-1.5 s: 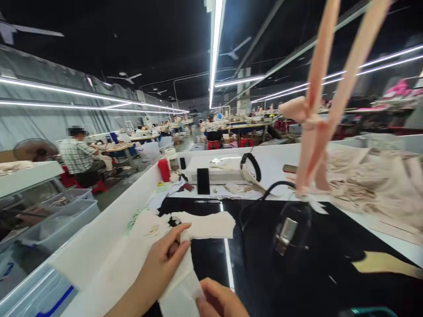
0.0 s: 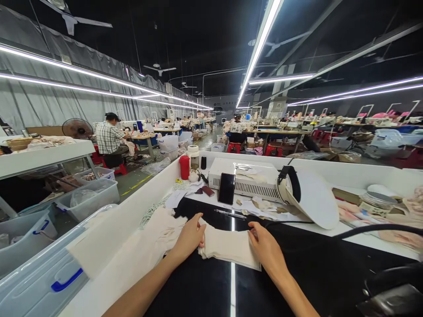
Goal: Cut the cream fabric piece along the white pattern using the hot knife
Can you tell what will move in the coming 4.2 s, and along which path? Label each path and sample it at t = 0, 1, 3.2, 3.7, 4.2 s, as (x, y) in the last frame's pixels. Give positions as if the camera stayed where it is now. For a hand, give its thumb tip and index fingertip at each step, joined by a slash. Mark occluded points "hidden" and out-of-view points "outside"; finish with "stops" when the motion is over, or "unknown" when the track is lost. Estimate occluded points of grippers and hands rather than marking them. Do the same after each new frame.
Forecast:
left hand: (203, 224)/(204, 215) (216, 247)/(222, 234) (148, 225)/(149, 232) (152, 217)/(150, 226) (198, 253)/(192, 270)
right hand: (250, 231)/(248, 226) (240, 242)/(239, 240) unknown

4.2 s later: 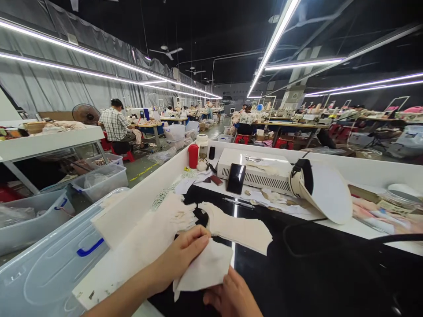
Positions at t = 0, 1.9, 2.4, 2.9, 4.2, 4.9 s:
cream fabric piece: (204, 266) (209, 273) (224, 285) (215, 298) (215, 284) (216, 283)
left hand: (211, 233)/(204, 248) (213, 244)/(209, 258) (224, 279)/(225, 290) (197, 267)/(200, 272) outside/(242, 314) outside

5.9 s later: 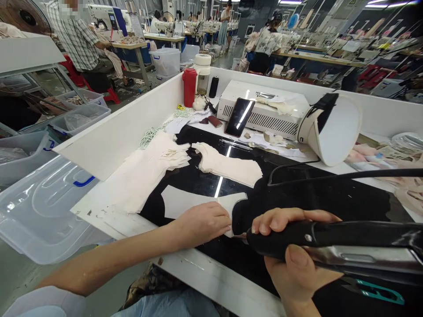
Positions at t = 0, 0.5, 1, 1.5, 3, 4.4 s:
left hand: (232, 230)/(229, 229) (232, 229)/(231, 233) (225, 235)/(230, 236) stops
right hand: (289, 239)/(310, 216) (291, 244)/(309, 221) (290, 242)/(313, 220) (291, 242)/(314, 221) (293, 239)/(315, 217) (280, 226)/(304, 212)

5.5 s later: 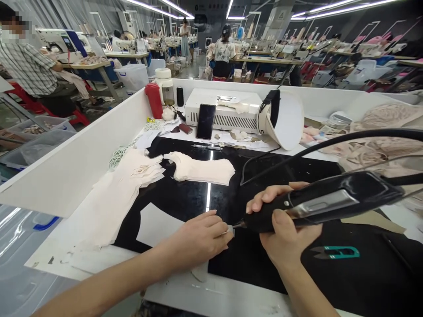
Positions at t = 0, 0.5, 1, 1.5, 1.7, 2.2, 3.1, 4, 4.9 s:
black corded hot knife: (317, 204) (312, 201) (315, 199) (309, 198) (318, 206) (325, 215) (298, 201) (315, 213) (318, 215)
left hand: (227, 242)/(232, 236) (220, 239)/(227, 228) (219, 239)/(228, 229) (219, 240)/(228, 228) (219, 239)/(229, 228) (215, 240)/(222, 234) (216, 239)/(222, 234) (215, 240)/(221, 234) (212, 240)/(222, 231)
right hand: (270, 206)/(290, 187) (263, 206)/(284, 186) (269, 205)/(289, 185) (266, 202)/(284, 187) (271, 212)/(288, 191) (272, 217)/(289, 196) (254, 205)/(270, 188) (267, 215)/(280, 195) (268, 216)/(284, 198)

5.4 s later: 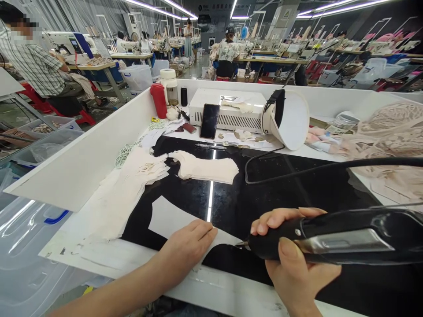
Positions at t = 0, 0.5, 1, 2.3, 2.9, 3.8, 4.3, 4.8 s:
black corded hot knife: (340, 238) (339, 250) (322, 243) (296, 230) (280, 218) (280, 206) (301, 240) (300, 241)
left hand: (201, 237)/(215, 234) (223, 262)/(221, 236) (228, 288)/(228, 241) (221, 289)/(222, 247) (220, 289)/(222, 248) (195, 245)/(207, 240) (195, 239)/(209, 228) (201, 243)/(205, 235)
right hand: (276, 232)/(295, 214) (276, 242)/(290, 225) (278, 235)/(296, 215) (254, 226)/(269, 214) (244, 214)/(266, 198) (249, 208)/(269, 187) (274, 243)/(291, 213) (268, 244)/(287, 214)

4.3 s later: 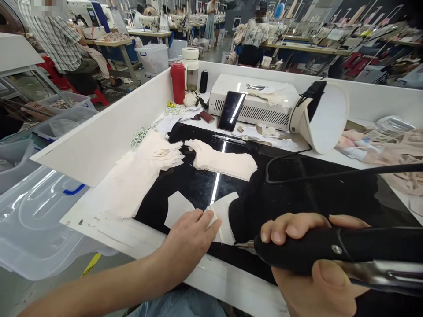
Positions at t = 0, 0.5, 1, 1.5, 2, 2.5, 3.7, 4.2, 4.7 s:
cream fabric piece: (205, 216) (202, 218) (202, 218) (202, 215) (202, 214) (202, 214) (205, 230) stops
black corded hot knife: (354, 255) (351, 256) (350, 255) (348, 255) (349, 250) (334, 234) (339, 245) (332, 234) (325, 226)
left hand: (203, 229)/(219, 220) (211, 234)/(215, 227) (226, 253)/(235, 247) (224, 244)/(229, 242) (223, 243)/(229, 240) (225, 245)/(232, 239) (228, 255)/(230, 243) stops
right hand: (318, 254)/(336, 222) (307, 253)/(330, 223) (307, 252)/(330, 223) (306, 253)/(329, 221) (312, 247)/(333, 219) (294, 225)/(318, 208) (303, 246)/(323, 216) (297, 234)/(320, 206) (287, 221)/(310, 200)

